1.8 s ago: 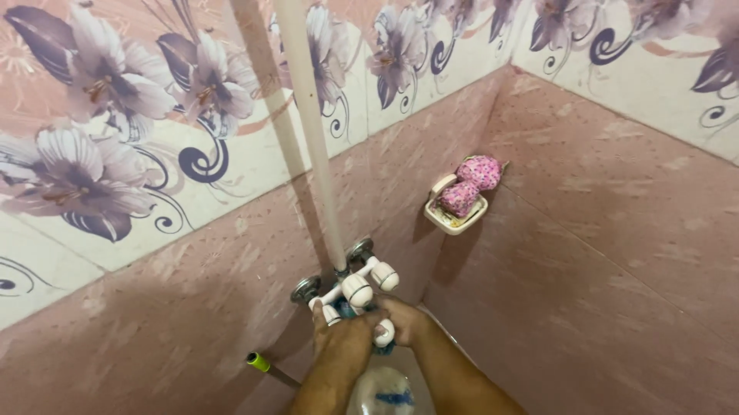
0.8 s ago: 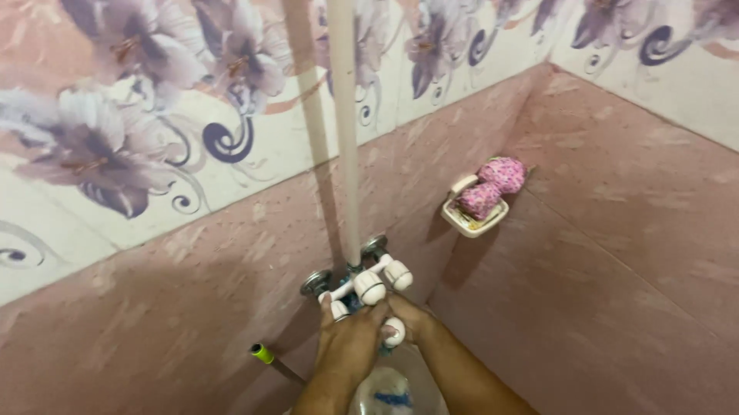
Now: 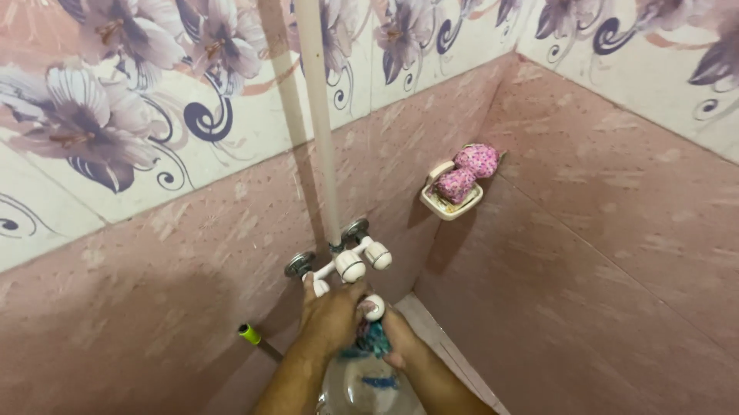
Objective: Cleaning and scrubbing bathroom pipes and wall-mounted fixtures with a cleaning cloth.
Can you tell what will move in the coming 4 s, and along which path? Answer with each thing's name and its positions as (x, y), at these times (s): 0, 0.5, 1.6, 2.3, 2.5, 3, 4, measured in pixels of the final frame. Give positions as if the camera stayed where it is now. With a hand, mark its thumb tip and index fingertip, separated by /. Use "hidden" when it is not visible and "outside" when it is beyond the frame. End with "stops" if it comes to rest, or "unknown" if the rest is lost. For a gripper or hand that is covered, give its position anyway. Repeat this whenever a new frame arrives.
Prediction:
teal patterned cleaning cloth: (371, 339) (380, 351) (372, 248) (328, 258) (316, 253) (323, 257) (320, 258)
left hand: (368, 307)/(370, 292) (364, 320)/(371, 306) (319, 310)/(322, 287) (303, 281)/(301, 258) (294, 284)/(292, 261) (302, 278)/(297, 253) (279, 281)/(280, 262)
right hand: (370, 297)/(357, 301) (376, 299)/(357, 312) (356, 280)/(365, 259) (325, 259)/(349, 238) (318, 235)/(339, 217) (322, 232)/(335, 218) (333, 241)/(337, 211)

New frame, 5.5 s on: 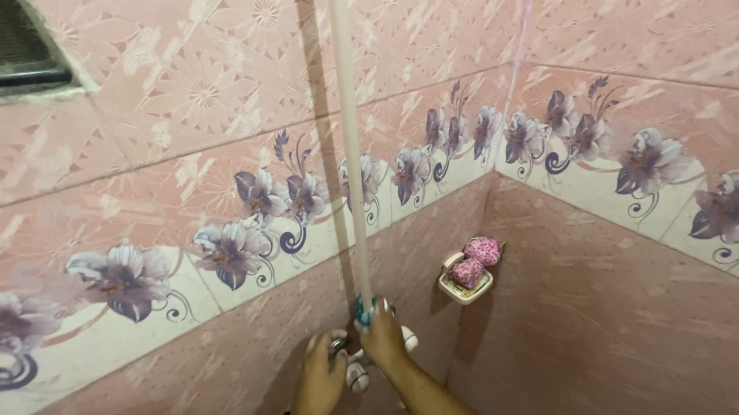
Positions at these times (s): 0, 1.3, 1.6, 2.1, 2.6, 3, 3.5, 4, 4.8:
teal patterned cleaning cloth: (363, 311) (358, 259) (370, 326) (352, 343) (341, 353) (358, 337) (355, 332) (363, 338) (365, 348)
left hand: (342, 353)/(341, 334) (332, 305)/(333, 289) (331, 329)/(332, 317) (329, 360)/(328, 350) (324, 365)/(328, 343) (329, 353)/(327, 326) (330, 345)/(335, 327) (330, 352)/(334, 328) (327, 352)/(326, 329)
right hand: (361, 318)/(371, 298) (353, 273)/(371, 247) (384, 339)/(385, 328) (349, 379)/(352, 369) (356, 372)/(353, 353) (349, 378)/(341, 357) (339, 355)/(341, 352) (344, 378)/(349, 370) (348, 370)/(350, 362)

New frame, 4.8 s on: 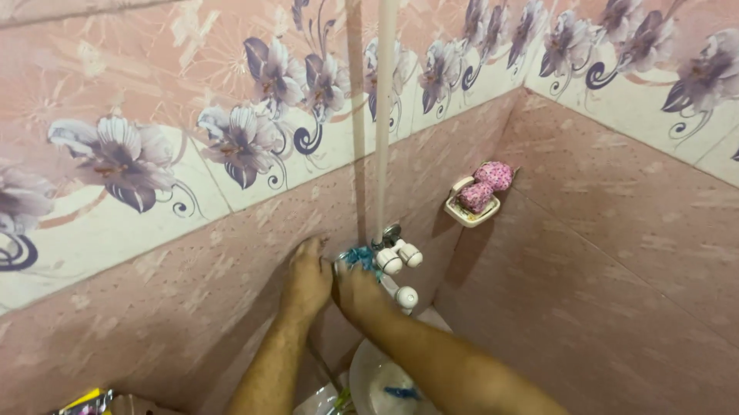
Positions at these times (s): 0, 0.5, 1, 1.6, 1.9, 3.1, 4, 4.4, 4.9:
teal patterned cleaning cloth: (359, 259) (355, 250) (354, 254) (356, 256) (385, 240) (356, 165) (369, 160) (374, 99) (370, 107)
left hand: (322, 259)/(321, 237) (320, 258)/(320, 236) (322, 258)/(319, 238) (316, 255)/(320, 239) (318, 245)/(322, 234) (333, 164)/(340, 135) (367, 151)/(361, 84) (361, 105)/(358, 79) (343, 90)/(350, 39)
right hand: (341, 278)/(342, 271) (345, 285)/(340, 264) (330, 283)/(327, 266) (339, 272)/(345, 262) (362, 238)/(380, 215) (355, 122)/(375, 121) (368, 94)/(367, 94) (364, 151)/(404, 90) (359, 118)/(408, 60)

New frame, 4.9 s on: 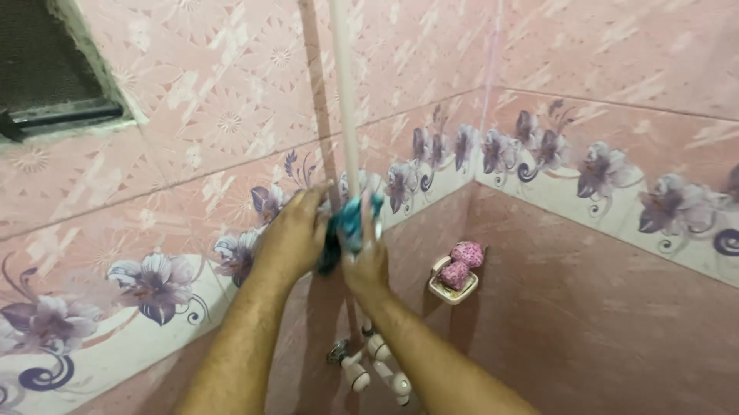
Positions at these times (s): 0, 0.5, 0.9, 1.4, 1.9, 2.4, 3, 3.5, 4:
teal patterned cleaning cloth: (348, 224) (337, 210) (336, 225) (338, 214) (338, 190) (336, 212) (322, 104) (346, 88) (330, 62)
left hand: (325, 217)/(328, 183) (316, 193)/(325, 165) (313, 190)/(331, 159) (316, 194)/(329, 161) (310, 183)/(313, 145) (309, 152)/(312, 126) (296, 123)/(298, 85) (292, 120)/(297, 89) (279, 114)/(279, 78)
right hand: (340, 231)/(371, 191) (334, 206)/(367, 178) (333, 217)/(354, 203) (336, 200)/(358, 188) (328, 166)/(356, 156) (334, 195)/(370, 172) (319, 68)/(363, 53) (355, 53)/(383, 65) (344, 30)/(369, 15)

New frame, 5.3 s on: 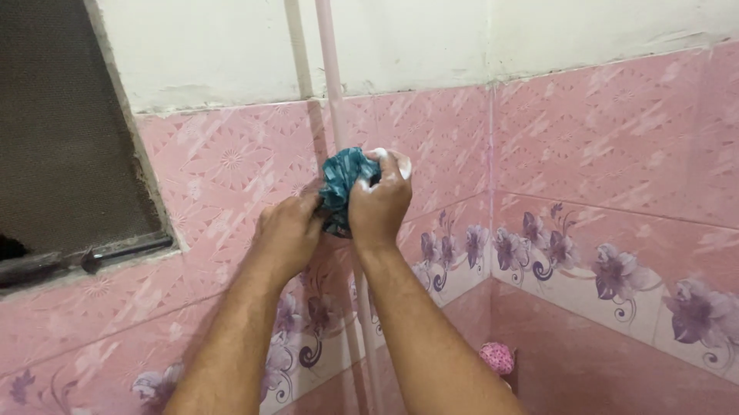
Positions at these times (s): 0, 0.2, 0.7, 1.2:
teal patterned cleaning cloth: (343, 184) (331, 166) (343, 159) (347, 192)
left hand: (320, 214)/(319, 203) (324, 198)/(331, 194) (285, 205)/(302, 176) (293, 218)/(305, 189)
right hand: (374, 179)/(370, 160) (319, 168)/(360, 148) (329, 157)/(357, 155) (337, 171)/(357, 171)

